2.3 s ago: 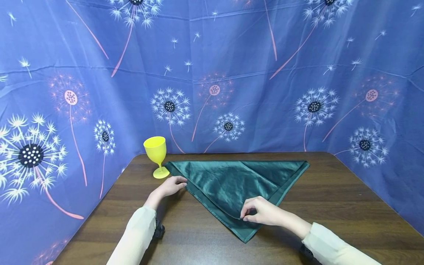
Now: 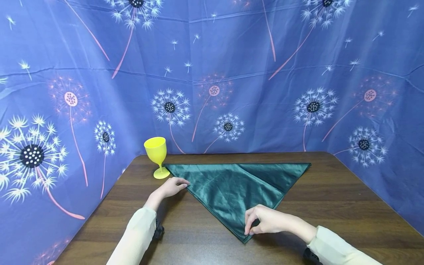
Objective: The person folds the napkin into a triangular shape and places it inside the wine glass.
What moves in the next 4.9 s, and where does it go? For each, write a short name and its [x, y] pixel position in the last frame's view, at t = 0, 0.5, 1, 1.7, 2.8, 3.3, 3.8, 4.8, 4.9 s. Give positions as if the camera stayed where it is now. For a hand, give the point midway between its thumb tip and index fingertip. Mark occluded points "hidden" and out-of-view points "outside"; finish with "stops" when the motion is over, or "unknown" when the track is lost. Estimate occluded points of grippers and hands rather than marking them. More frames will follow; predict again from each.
left hand: [191, 186] [191, 186] [191, 187] [189, 186] [189, 186] [190, 186] [190, 186] [175, 176] [174, 178]

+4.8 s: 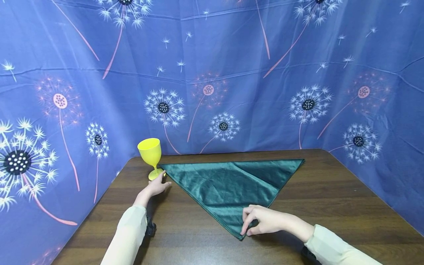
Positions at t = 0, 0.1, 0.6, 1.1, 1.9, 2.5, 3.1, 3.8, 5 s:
left hand: [170, 178] [170, 179] [165, 182] [163, 183] [168, 177] [181, 181] [198, 187] [216, 200] [226, 226]
right hand: [249, 238] [249, 238] [249, 239] [249, 238] [249, 237] [249, 236] [250, 235] [251, 232] [251, 223]

